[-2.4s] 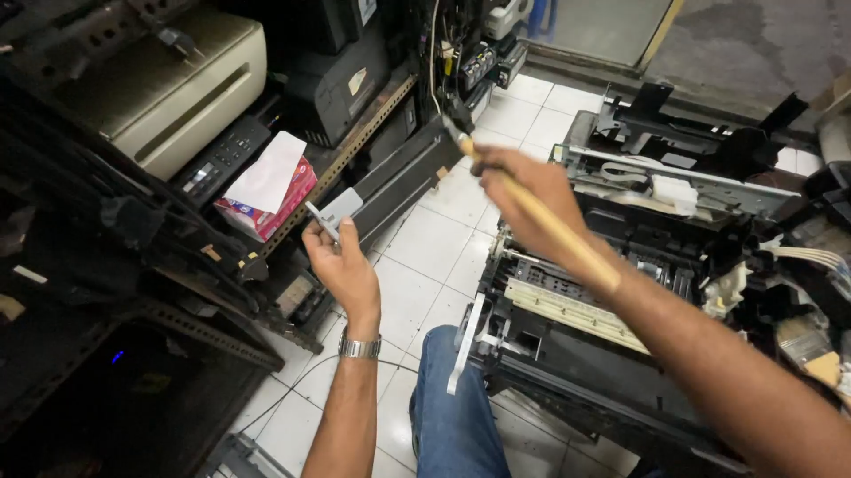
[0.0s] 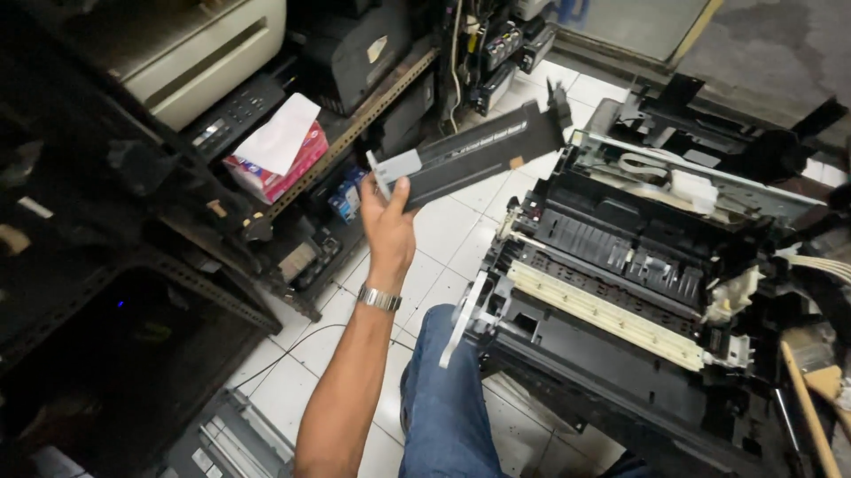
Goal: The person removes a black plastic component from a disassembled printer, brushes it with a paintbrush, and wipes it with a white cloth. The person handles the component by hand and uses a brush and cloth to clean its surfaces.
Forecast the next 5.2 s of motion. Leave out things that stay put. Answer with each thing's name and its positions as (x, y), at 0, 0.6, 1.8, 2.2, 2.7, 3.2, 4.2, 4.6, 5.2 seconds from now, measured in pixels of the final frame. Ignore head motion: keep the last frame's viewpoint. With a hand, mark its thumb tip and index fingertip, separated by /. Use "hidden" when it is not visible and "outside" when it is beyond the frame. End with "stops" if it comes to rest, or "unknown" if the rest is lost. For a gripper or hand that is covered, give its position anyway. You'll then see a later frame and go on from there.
black plastic printer tray with gray slider: (468, 154) (457, 133) (430, 141) (428, 144) (466, 153) (467, 157) (478, 146) (488, 156) (442, 132)
black rubber air blower bulb: hidden (455, 231) (528, 179) (532, 170) (560, 166) (559, 180) (587, 184) (608, 198) (519, 241)
left hand: (403, 177)/(385, 169) (394, 159)/(373, 145) (375, 169)/(355, 160) (371, 173)/(349, 164) (362, 176)/(377, 154) (429, 168)/(387, 161) (414, 166)/(400, 153) (415, 158)/(404, 134) (413, 112)/(455, 97)
right hand: (734, 268)/(722, 239) (415, 210)/(437, 219) (496, 148)/(512, 159) (499, 140)/(512, 149) (536, 132)/(543, 137) (531, 149)/(537, 145) (532, 171)/(573, 157) (564, 196)/(591, 169) (494, 257)/(513, 236)

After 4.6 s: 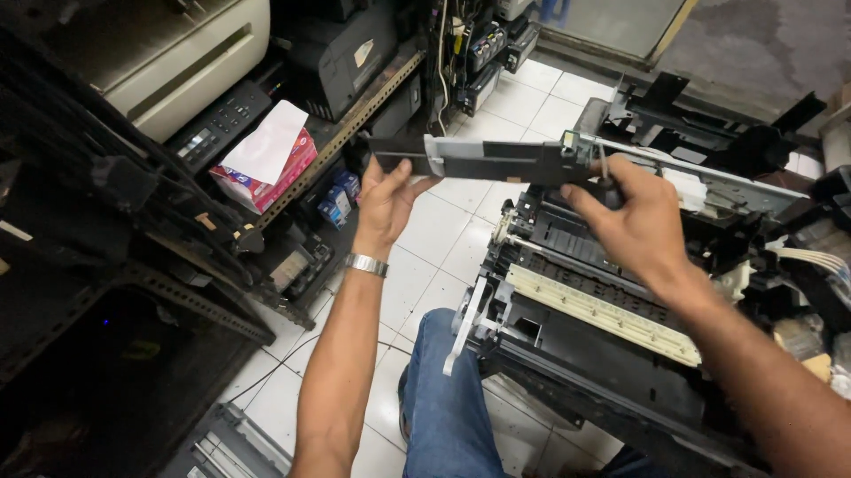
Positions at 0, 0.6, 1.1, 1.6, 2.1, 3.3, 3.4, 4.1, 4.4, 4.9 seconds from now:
black plastic printer tray with gray slider: (484, 159) (438, 137) (428, 105) (442, 133) (435, 169) (412, 116) (408, 109) (400, 96) (396, 97) (425, 118)
black rubber air blower bulb: (606, 199) (518, 244) (466, 242) (465, 233) (466, 207) (473, 240) (467, 242) (452, 256) (441, 253) (459, 156)
left hand: (411, 163)/(399, 140) (408, 118)/(449, 101) (410, 93)/(428, 68) (398, 121)/(467, 133) (423, 158)/(440, 150) (373, 101)/(443, 105) (366, 87)/(441, 90) (345, 54)/(421, 53) (347, 61)/(418, 56) (395, 97)/(436, 107)
right hand: (562, 198)/(588, 170) (495, 261)/(513, 240) (435, 222)/(450, 225) (428, 214)/(443, 221) (422, 186)/(438, 195) (438, 211)/(452, 223) (433, 218)/(448, 230) (421, 228)/(443, 237) (410, 231)/(430, 235) (428, 120)/(434, 133)

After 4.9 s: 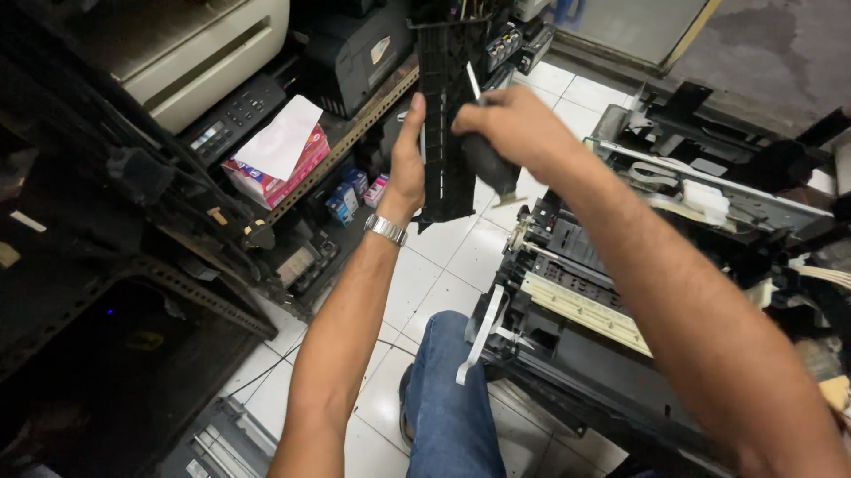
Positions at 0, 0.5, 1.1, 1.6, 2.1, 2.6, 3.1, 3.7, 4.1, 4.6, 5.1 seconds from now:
black plastic printer tray with gray slider: (448, 119) (453, 99) (426, 53) (612, 199) (741, 202) (735, 216) (695, 258) (702, 287) (713, 283) (681, 279) (678, 296)
black rubber air blower bulb: (489, 162) (531, 240) outside outside outside outside stops
left hand: (419, 97)/(461, 108) (414, 69)/(488, 87) (418, 61)/(429, 74) (624, 141)/(623, 117) (724, 210)/(655, 172) (708, 222)/(659, 186) (714, 264)/(623, 159) (610, 244)/(600, 211) (618, 248)/(617, 211) (657, 283)/(643, 252) (669, 334)/(669, 296)
right hand: (454, 122)/(459, 135) (485, 211)/(506, 224) outside outside outside outside (821, 313)/(807, 317) (807, 324)/(784, 323) (816, 321)/(780, 341) (787, 326)/(763, 334) (738, 330)/(735, 321)

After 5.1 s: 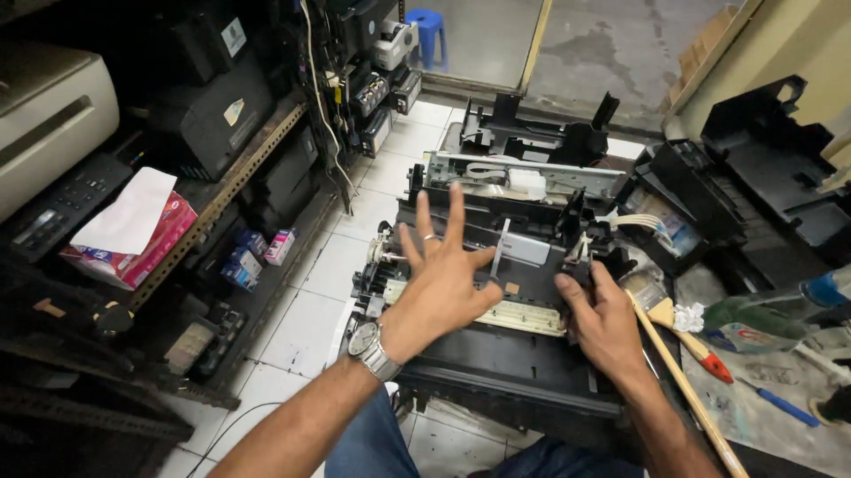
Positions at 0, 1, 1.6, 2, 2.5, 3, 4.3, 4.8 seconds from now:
black plastic printer tray with gray slider: (503, 259) (509, 225) (513, 234) (501, 241) (510, 234) (519, 221) (503, 248) (501, 243)
left hand: (491, 291)/(491, 260) (430, 180)/(420, 156) (510, 264)/(517, 227) (521, 250)/(440, 139) (414, 193)/(415, 143) (458, 197)/(462, 176) (474, 213)/(442, 144) (437, 189)/(408, 146)
right hand: (558, 275)/(559, 269) (595, 266)/(586, 260) (580, 263)/(574, 265) (572, 269)/(566, 258) (584, 264)/(579, 267) (592, 262)/(590, 271) (579, 270)/(575, 273) (580, 268)/(577, 273)

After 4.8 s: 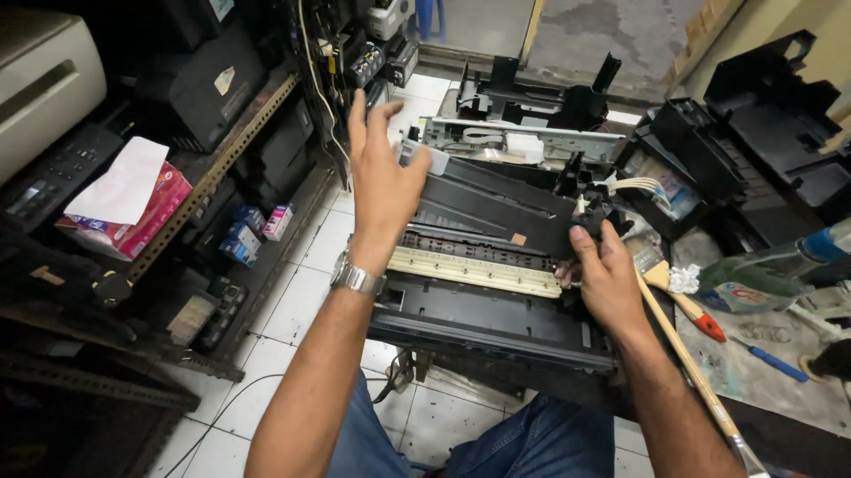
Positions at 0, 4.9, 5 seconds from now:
black plastic printer tray with gray slider: (495, 206) (485, 239) (485, 239)
left hand: (429, 150)/(400, 106) (205, 401)/(217, 391) (198, 325)/(180, 317)
right hand: (574, 231)/(571, 236) (670, 409)/(678, 420) (642, 296)/(653, 305)

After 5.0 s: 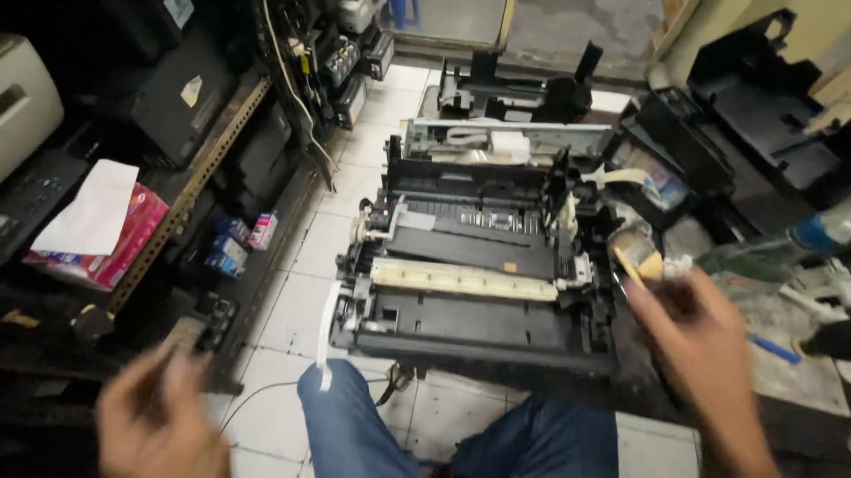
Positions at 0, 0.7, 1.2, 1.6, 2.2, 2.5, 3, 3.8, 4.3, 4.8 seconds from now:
black plastic printer tray with gray slider: (472, 240) (483, 253) (500, 210) (493, 205) (505, 200) (514, 188) (526, 188) (508, 184) (505, 190) (499, 207)
left hand: (179, 357)/(160, 351) (444, 206)/(432, 183) (435, 206)/(408, 146) (419, 189)/(411, 160) (447, 205)/(459, 147) (481, 184)/(486, 136) (472, 172)/(465, 143) (425, 164)/(419, 132) (485, 218)/(492, 180) (524, 211)/(477, 162)
right hand: (632, 291)/(643, 298) (543, 249)/(562, 256) (572, 227)/(585, 230) (572, 232)/(586, 235) (575, 231)/(593, 236) (585, 227)/(605, 237) (583, 228)/(601, 236) (592, 225)/(612, 216) (568, 227)/(589, 216) (564, 232)/(580, 225)

